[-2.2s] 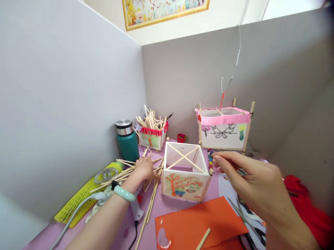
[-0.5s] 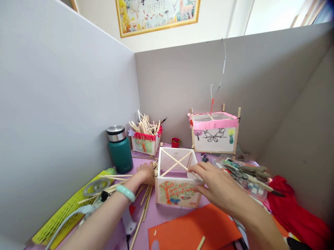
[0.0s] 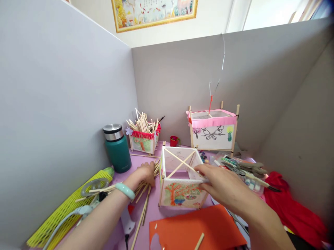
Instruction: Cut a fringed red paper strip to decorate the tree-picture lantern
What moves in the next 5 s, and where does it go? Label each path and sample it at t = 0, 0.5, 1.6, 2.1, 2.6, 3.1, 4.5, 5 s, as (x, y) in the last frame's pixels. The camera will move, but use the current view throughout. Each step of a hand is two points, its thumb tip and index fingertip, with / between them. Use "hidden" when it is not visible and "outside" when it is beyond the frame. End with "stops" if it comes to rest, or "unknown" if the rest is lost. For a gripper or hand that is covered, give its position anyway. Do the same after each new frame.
tree-picture lantern: (183, 180) (187, 180) (194, 184) (191, 187) (191, 186) (191, 186) hidden (191, 178)
large bundle of wooden sticks: hidden (134, 178) (143, 177) (142, 150) (136, 121) (140, 141) (141, 93) (151, 111)
right hand: (209, 183)/(199, 179) (212, 184)/(200, 178) (218, 181)/(210, 172) (215, 186)/(205, 177) stops

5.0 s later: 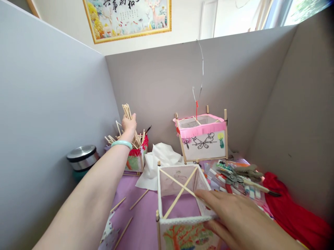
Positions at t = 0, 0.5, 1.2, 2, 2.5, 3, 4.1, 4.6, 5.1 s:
tree-picture lantern: (187, 212) (186, 218) (189, 222) (188, 219) (188, 219) (189, 222) (192, 226) stops
large bundle of wooden sticks: (130, 125) (130, 138) stops
small bunch of long wooden sticks: hidden hidden (139, 199) (138, 186) hidden hidden (103, 198) (112, 150) (108, 171)
right hand: (213, 220)/(194, 206) (214, 217)/(198, 207) (218, 219)/(200, 206) (215, 217)/(196, 200) (214, 218)/(197, 203) (214, 218)/(200, 206) (213, 221)/(198, 201) (212, 221)/(198, 203) (212, 222)/(205, 212)

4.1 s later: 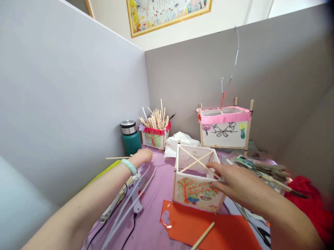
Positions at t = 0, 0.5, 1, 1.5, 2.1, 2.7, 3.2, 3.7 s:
small bunch of long wooden sticks: (137, 157) (147, 124) (144, 137) (140, 151) (165, 113) (186, 146) (198, 157) (165, 190)
left hand: (155, 160)/(153, 157) (151, 127)/(152, 130) unknown
right hand: (216, 181)/(206, 169) (215, 181)/(206, 170) (215, 181)/(210, 175) (214, 181)/(207, 170) (203, 166)/(200, 165) (180, 147)/(183, 138) (204, 142)/(198, 155) (161, 173)/(172, 186)

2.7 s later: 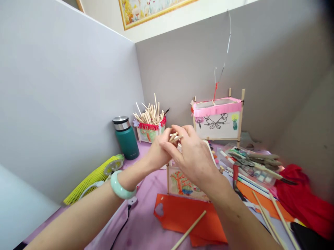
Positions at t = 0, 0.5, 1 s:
small bunch of long wooden sticks: (174, 139) (181, 147) (153, 182)
left hand: (179, 140)/(177, 138) (146, 159)/(150, 154) (120, 205)/(124, 197)
right hand: (167, 140)/(171, 131) (186, 132)/(182, 146) (149, 166)/(160, 178)

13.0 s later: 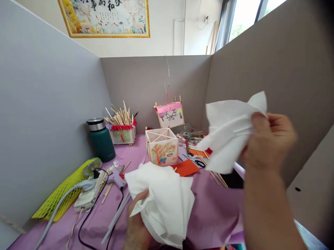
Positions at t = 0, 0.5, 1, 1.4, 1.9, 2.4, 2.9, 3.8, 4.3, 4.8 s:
bunch of white tissues: (163, 201) (153, 196) (146, 192) (148, 192) (152, 208) (150, 194) (156, 199) (141, 194) (138, 202) (146, 201)
white tissue sheet: (232, 132) (213, 224) (246, 203) (208, 210) (202, 187) (215, 178) (228, 177) stops
white tissue sheet: hidden hidden hidden hidden hidden hidden (166, 195) (185, 222) (183, 195) (214, 210)
left hand: (154, 190)/(155, 179) (144, 189)/(147, 183) (141, 189)/(140, 186) (151, 195)/(150, 180) (140, 185)/(156, 180) (147, 185)/(146, 177) (152, 192)/(154, 181) (147, 202)/(151, 195) (138, 199)/(144, 189) (135, 200)/(138, 194)
right hand: (256, 116)/(254, 120) (180, 185)/(175, 181) (223, 166)/(228, 169) (175, 177)/(168, 164) (187, 138)/(186, 142) (202, 144)/(205, 143) (164, 168)/(164, 170) (159, 182)/(157, 168) (194, 179)/(197, 178) (208, 175)/(199, 176)

